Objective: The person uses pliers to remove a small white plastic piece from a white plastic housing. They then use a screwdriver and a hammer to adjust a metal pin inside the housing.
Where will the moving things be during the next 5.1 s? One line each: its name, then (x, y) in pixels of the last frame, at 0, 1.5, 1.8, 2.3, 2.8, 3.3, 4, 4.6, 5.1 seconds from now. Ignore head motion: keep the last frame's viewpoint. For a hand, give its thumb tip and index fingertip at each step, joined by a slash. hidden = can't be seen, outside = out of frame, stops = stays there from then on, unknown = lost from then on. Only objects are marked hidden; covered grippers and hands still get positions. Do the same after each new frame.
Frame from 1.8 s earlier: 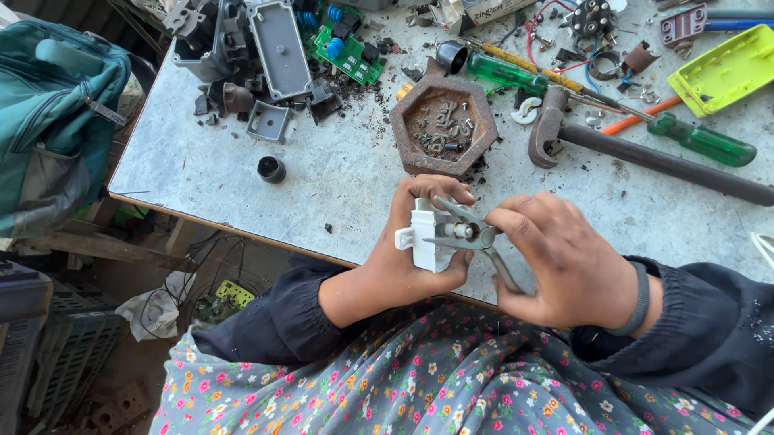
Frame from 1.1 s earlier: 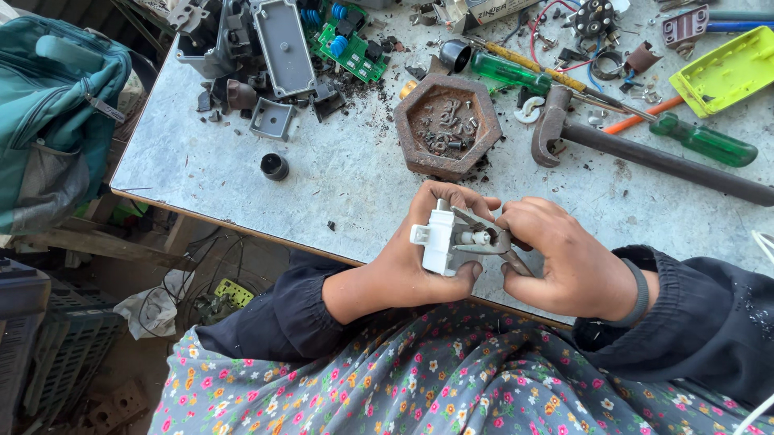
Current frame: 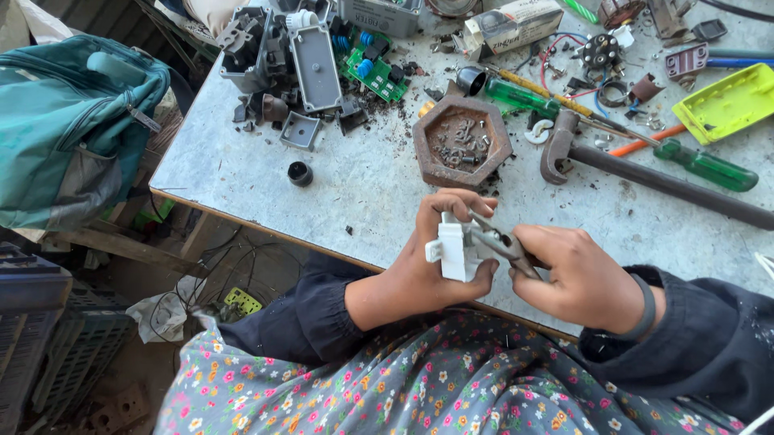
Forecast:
white plastic housing: (457, 249) (455, 234) (458, 238) (457, 237) (453, 226) (451, 228) (466, 253) (463, 245) (440, 226)
metal long-nose pliers: (510, 249) (503, 247) (506, 247) (545, 252) (558, 181) (533, 187) (533, 187) (532, 192) (512, 232)
left hand: (493, 270)/(468, 215) (481, 269)/(473, 206) (484, 273)/(472, 210) (474, 265)/(469, 205) (477, 251)/(459, 196) (472, 255)/(462, 198) (483, 288)/(488, 228) (477, 275)/(473, 219) (467, 251)/(446, 196)
right hand: (521, 279)/(522, 257) (518, 289)/(509, 238) (498, 301)/(509, 240) (532, 283)/(520, 261) (558, 183)/(577, 163) (633, 131)/(632, 127) (510, 275)/(509, 251) (572, 188)/(558, 169) (544, 234)/(526, 222)

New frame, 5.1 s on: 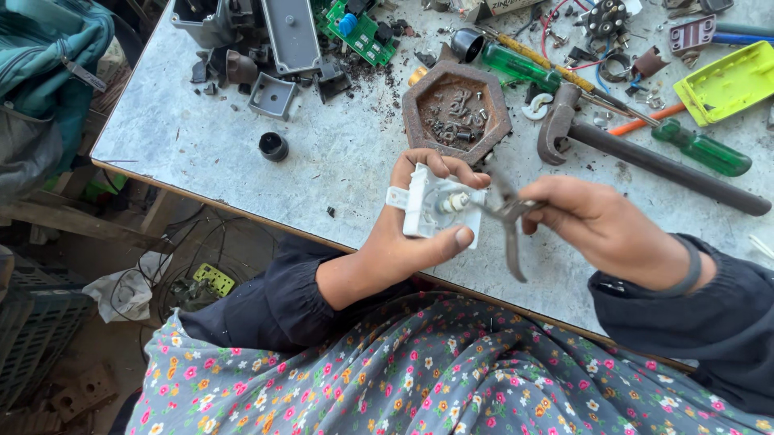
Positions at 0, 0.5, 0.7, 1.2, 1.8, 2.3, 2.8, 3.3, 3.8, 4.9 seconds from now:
white plastic housing: (437, 207) (438, 212) (440, 215) (444, 211) (449, 213) (465, 216) (455, 223) (459, 233) stops
metal long-nose pliers: (512, 214) (494, 225) (496, 226) (506, 225) (514, 215) (525, 221) (521, 230) (530, 240) (524, 234) (520, 241)
left hand: (465, 234)/(444, 174) (472, 244)/(452, 180) (475, 243)/(456, 180) (475, 240)/(460, 177) (491, 255)/(464, 182) (504, 250)/(478, 184) (489, 254)/(472, 196) (488, 267)/(475, 204) stops
right hand: (541, 216)/(524, 203) (506, 285)/(504, 211) (496, 287)/(505, 211) (498, 283)/(507, 211) (515, 238)/(513, 192) (532, 231)/(519, 183) (529, 235)/(518, 184) (536, 238)/(527, 200) (534, 230)/(521, 189) (506, 260)/(516, 248)

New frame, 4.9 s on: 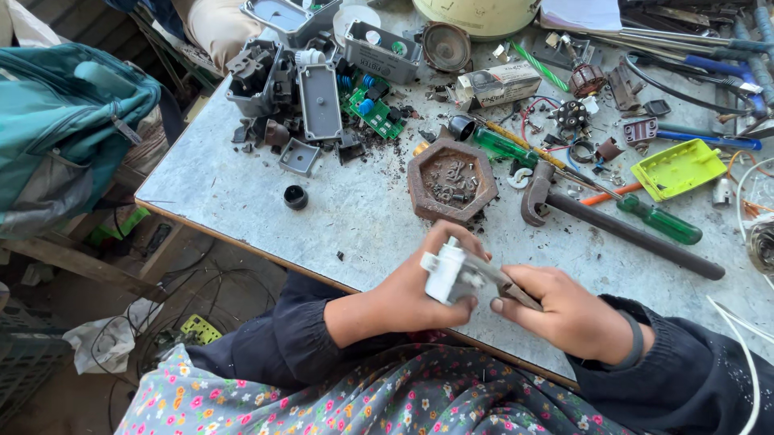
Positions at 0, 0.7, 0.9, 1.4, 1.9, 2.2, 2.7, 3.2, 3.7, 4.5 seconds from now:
white plastic housing: (451, 273) (435, 248) (434, 252) (440, 262) (439, 259) (442, 262) (444, 265) (446, 271) (443, 254) (440, 252)
metal long-nose pliers: (505, 284) (496, 269) (489, 277) (482, 274) (483, 272) (488, 268) (497, 265) (522, 254) (515, 250) (503, 249)
left hand: (476, 305)/(471, 249) (463, 275)/(444, 224) (466, 280)/(447, 226) (475, 295)/(456, 236) (475, 292)/(455, 235) (478, 297)/(458, 238) (478, 294)/(458, 239) (478, 295)/(458, 242) (473, 285)/(453, 229) (466, 280)/(452, 228)
right hand: (493, 304)/(501, 294) (516, 312)/(483, 279) (506, 315)/(490, 282) (495, 334)/(485, 268) (487, 318)/(489, 261) (496, 290)/(489, 247) (502, 277)/(498, 248) (499, 270)/(505, 270) (515, 278)/(507, 250) (512, 264)/(506, 251)

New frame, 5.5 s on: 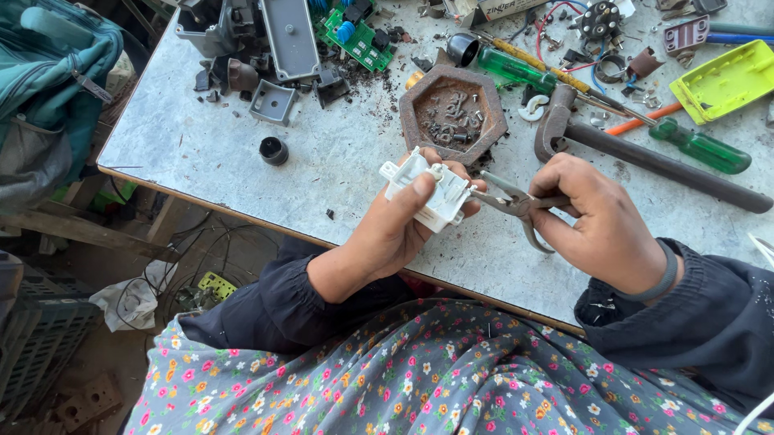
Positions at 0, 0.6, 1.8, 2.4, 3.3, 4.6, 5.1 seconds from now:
white plastic housing: (427, 191) (423, 193) (421, 192) (324, 127) (326, 131) (338, 144) (335, 148)
long screwdriver with yellow shaft and green handle: (614, 105) (614, 105) (637, 80) (543, 202) (534, 178) (510, 199) (506, 203)
left hand: (421, 179)/(439, 158) (455, 215)/(422, 163) (401, 182)/(426, 160) (299, 115)/(322, 89) (379, 146)/(314, 96) (292, 96)/(352, 113) (286, 109)/(349, 119)
right hand: (535, 212)/(533, 193) (540, 206)/(540, 182) (641, 93)/(653, 90) (559, 225)/(533, 181) (566, 202)/(531, 165) (532, 225)/(504, 184) (527, 226)/(503, 182)

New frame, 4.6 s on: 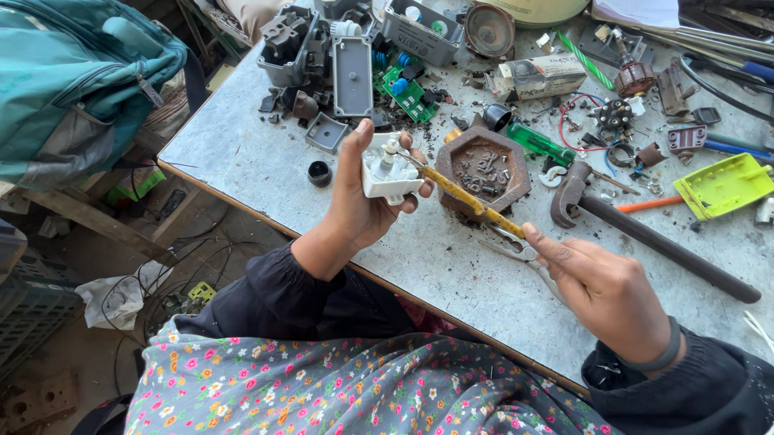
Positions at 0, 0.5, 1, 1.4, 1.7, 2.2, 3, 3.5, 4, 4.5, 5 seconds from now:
white plastic housing: (389, 168) (388, 171) (401, 148) (398, 163) (399, 166) (404, 164) (412, 143) (412, 136) (433, 155) (455, 157) (447, 160)
long screwdriver with yellow shaft and green handle: (536, 240) (531, 243) (560, 232) (546, 237) (542, 238) (567, 242) (563, 228) (568, 222) (629, 172) (670, 193) (670, 193)
rusty claw hammer: (642, 234) (642, 234) (642, 234) (642, 234) (642, 234) (642, 234) (642, 234) (642, 234) (642, 234) (646, 227) (679, 223)
left hand: (361, 121)/(406, 145) (356, 130)/(404, 149) (370, 117)/(411, 99) (375, 117)/(417, 133) (376, 119)/(417, 138) (378, 115)/(438, 135) (372, 114)/(419, 117) (396, 130)/(401, 103) (446, 175)/(419, 100) (459, 197)/(472, 126) (446, 199)/(451, 133)
right hand: (547, 269)/(528, 228) (541, 270)/(526, 226) (579, 264)/(555, 224) (573, 264)/(541, 227) (569, 269)/(539, 228) (579, 271)/(570, 231) (577, 250)/(560, 202) (578, 240)/(568, 198) (636, 191)/(629, 173) (607, 234)/(622, 206) (620, 229)/(636, 206)

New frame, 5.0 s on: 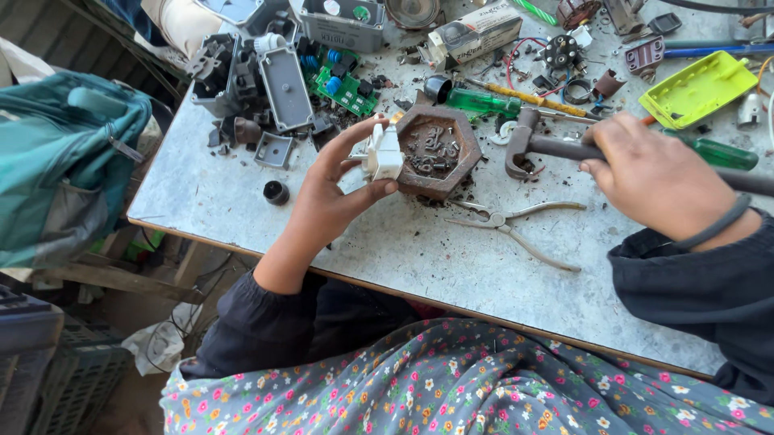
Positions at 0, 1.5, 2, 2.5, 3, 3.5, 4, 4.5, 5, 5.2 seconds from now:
white plastic housing: (382, 152) (375, 170) (371, 162) (369, 164) (370, 155) (364, 148) (363, 156) (359, 151) stops
rusty claw hammer: (617, 158) (570, 102) (610, 86) (503, 159) (516, 147) (545, 144) (547, 134) (557, 136) (547, 137) (545, 140)
left hand: (394, 191)/(378, 124) (395, 199)/(369, 129) (391, 195)/(366, 134) (392, 190)/(368, 129) (392, 185)/(366, 121) (394, 186)/(354, 106) (383, 191)/(359, 108) (379, 187)/(354, 105) stops
right hand: (587, 171)/(597, 144) (532, 164)/(521, 103) (549, 156)/(530, 113) (494, 175)/(470, 123) (489, 183)/(467, 123) (526, 161)/(506, 107) (525, 161)/(513, 107) (530, 161)/(516, 102) (522, 164)/(515, 103) (521, 165)/(514, 103)

